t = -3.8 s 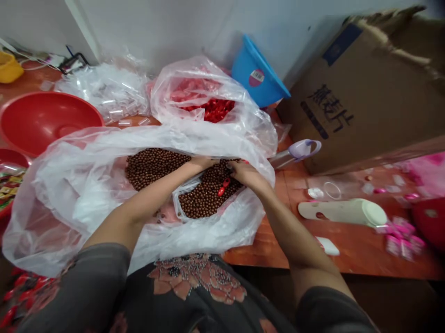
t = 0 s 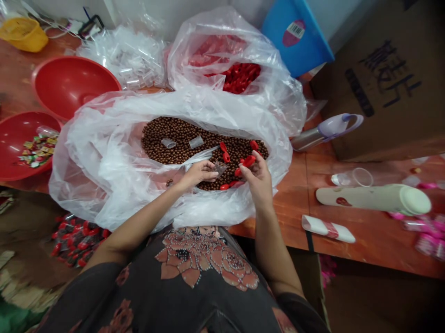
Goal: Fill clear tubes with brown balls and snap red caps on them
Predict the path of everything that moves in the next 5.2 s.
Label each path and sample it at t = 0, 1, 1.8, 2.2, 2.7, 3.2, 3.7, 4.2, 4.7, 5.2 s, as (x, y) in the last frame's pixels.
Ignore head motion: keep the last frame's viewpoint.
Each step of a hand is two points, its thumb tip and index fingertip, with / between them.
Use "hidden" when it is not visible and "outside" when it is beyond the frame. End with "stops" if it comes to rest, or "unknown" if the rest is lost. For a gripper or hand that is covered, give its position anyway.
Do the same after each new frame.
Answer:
clear plastic tube: (218, 167) (215, 171) (210, 175) (211, 176) (212, 178) (215, 182) (215, 180) (212, 185) (210, 191) (200, 197)
red hinged cap: (245, 165) (230, 167) (231, 168) (233, 165) (220, 170) (224, 169) (217, 170) (211, 178) (208, 180) (202, 188)
left hand: (219, 174)/(214, 169) (215, 179)/(215, 169) (209, 180)/(210, 174) (209, 182)/(212, 175) (209, 183)/(213, 176) (213, 188)/(216, 178) (214, 188)/(217, 179) (213, 189)/(216, 181) (199, 169)/(217, 183) (203, 176)/(216, 178)
right hand: (241, 166)/(250, 151) (236, 165)/(234, 160) (233, 167)/(229, 159) (239, 164)/(231, 160) (223, 171)/(219, 159) (230, 166)/(227, 163) (222, 176)/(218, 163) (212, 189)/(212, 166) (206, 194)/(210, 174) (200, 200)/(204, 177)

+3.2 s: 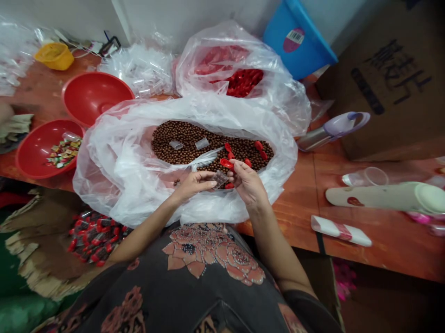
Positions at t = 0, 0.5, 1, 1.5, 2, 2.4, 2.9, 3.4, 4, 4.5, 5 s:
clear plastic tube: (220, 179) (220, 177) (218, 181) (215, 186) (206, 192) (204, 196) (187, 178) stops
clear plastic tube: (176, 144) (176, 144) (176, 144) (176, 144) (176, 144) (176, 144) (173, 143) (215, 171) (228, 159) (232, 160) (219, 157)
red hinged cap: (227, 164) (221, 165) (216, 172) (213, 174) (207, 182) (206, 186) (189, 186) stops
red hinged cap: (248, 163) (248, 163) (248, 163) (248, 163) (248, 163) (248, 163) (248, 163) (248, 163) (254, 160) (254, 163) (242, 154)
left hand: (218, 184)/(221, 176) (218, 185)/(221, 177) (218, 186)/(221, 178) (205, 166)/(222, 180) (208, 174)/(221, 176) (207, 176)/(214, 174) (176, 147)/(180, 143) (217, 173)/(218, 165) (235, 163)/(227, 161) (231, 163)/(229, 153) (218, 162)/(219, 152)
right hand: (234, 163)/(231, 161) (227, 173)/(223, 162) (217, 186)/(217, 164) (211, 191)/(215, 172) (206, 197)/(209, 174) (202, 202)/(202, 182) (211, 182)/(208, 171) (245, 169)/(238, 169) (251, 165)/(251, 153) (250, 164)/(254, 151) (247, 159)/(247, 156)

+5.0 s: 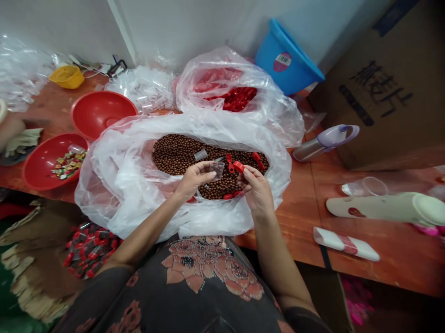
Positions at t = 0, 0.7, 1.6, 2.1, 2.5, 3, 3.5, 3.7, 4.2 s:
clear plastic tube: (216, 168) (215, 179) (213, 186) (214, 185) (214, 188) (213, 195) (209, 195) (211, 197) (209, 199)
red hinged cap: (238, 166) (219, 176) (217, 183) (218, 184) (218, 186) (213, 186) (215, 186) (215, 187) (209, 192)
left hand: (216, 173)/(217, 164) (217, 186)/(220, 175) (214, 192)/(218, 182) (214, 191)/(218, 181) (214, 193)/(217, 184) (209, 175)/(223, 184) (209, 179)/(221, 177) (208, 174)/(225, 181) (213, 183)/(224, 185)
right hand: (244, 170)/(244, 167) (228, 183)/(220, 173) (231, 190)/(218, 180) (231, 191)/(220, 181) (227, 195)/(220, 185) (208, 202)/(211, 182) (226, 184)/(226, 177) (214, 196)/(216, 176) (204, 209)/(207, 186)

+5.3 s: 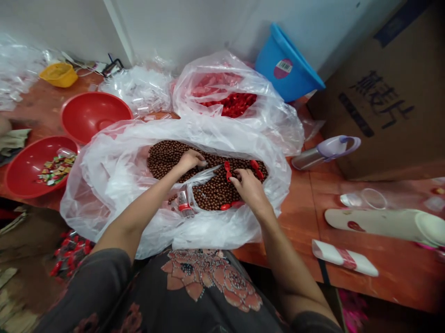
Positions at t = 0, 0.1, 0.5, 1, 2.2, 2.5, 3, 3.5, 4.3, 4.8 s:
clear plastic tube: (188, 212) (188, 212) (188, 212) (188, 212) (188, 212) (188, 212) (188, 212) (188, 212) (175, 203) hidden
clear plastic tube: (202, 161) (208, 161) (209, 159) (205, 181) (212, 203) (206, 211) (203, 216) (192, 216) hidden hidden
red hinged cap: (184, 206) (184, 206) (184, 206) (184, 206) (184, 206) (184, 206) (184, 206) (183, 208) (171, 196) hidden
red hinged cap: (228, 170) (227, 169) (227, 170) (228, 170) (208, 186) (202, 193) (205, 201) hidden hidden hidden
left hand: (205, 165)/(204, 162) (211, 164)/(210, 161) (211, 165)/(213, 157) (205, 188)/(207, 179) (203, 181)/(213, 179) (196, 179)/(214, 176) (208, 193)/(217, 186) (184, 201)/(185, 195) (172, 207)/(174, 193) (36, 249)/(38, 230)
right hand: (232, 177)/(233, 171) (227, 176)/(230, 169) (227, 178)/(226, 172) (229, 179)/(227, 170) (205, 204)/(211, 187) (204, 213)/(206, 194) (202, 219)/(204, 196) (198, 213)/(192, 207) unknown

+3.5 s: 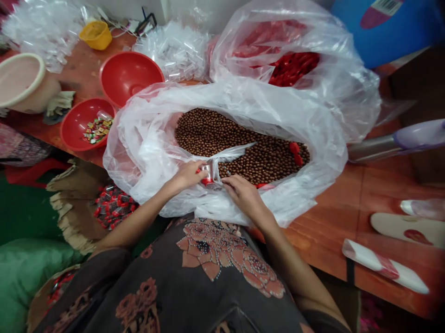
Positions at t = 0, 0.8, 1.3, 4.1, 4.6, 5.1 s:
clear plastic tube: (211, 183) (202, 172) hidden hidden hidden hidden
red hinged cap: (206, 180) (195, 167) hidden hidden hidden hidden
red hinged cap: (296, 154) (296, 154) (296, 154) (296, 154) (296, 154) (267, 175)
left hand: (210, 173)/(211, 168) (197, 177)/(200, 164) (87, 190)/(87, 176) (201, 104)/(204, 98) (268, 227)/(268, 222) (243, 159)/(246, 162)

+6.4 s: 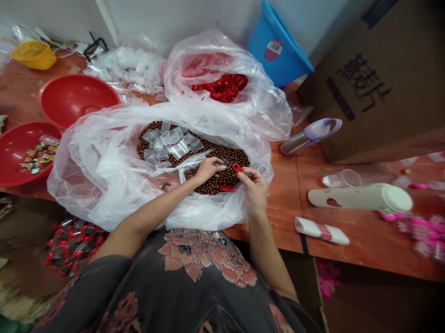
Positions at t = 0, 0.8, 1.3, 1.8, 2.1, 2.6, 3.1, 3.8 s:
clear plastic tube: (221, 165) (214, 170) (223, 163) (214, 166) (208, 168) (204, 174) (198, 180) (201, 183)
red hinged cap: (238, 168) (240, 166) (243, 164) (222, 159) (211, 163) (205, 165) (203, 170) (201, 174)
left hand: (226, 167)/(224, 165) (214, 174)/(213, 171) (222, 168)/(219, 163) (212, 171)/(215, 163) (209, 175)/(214, 168) (199, 156)/(211, 162) (194, 160)/(204, 157) (202, 161)/(210, 162)
right hand: (239, 173)/(243, 171) (245, 168)/(241, 166) (244, 167)/(243, 161) (225, 163)/(223, 153) (216, 169)/(211, 161) (198, 183)/(202, 160) (208, 176)/(211, 165) (193, 190)/(198, 165)

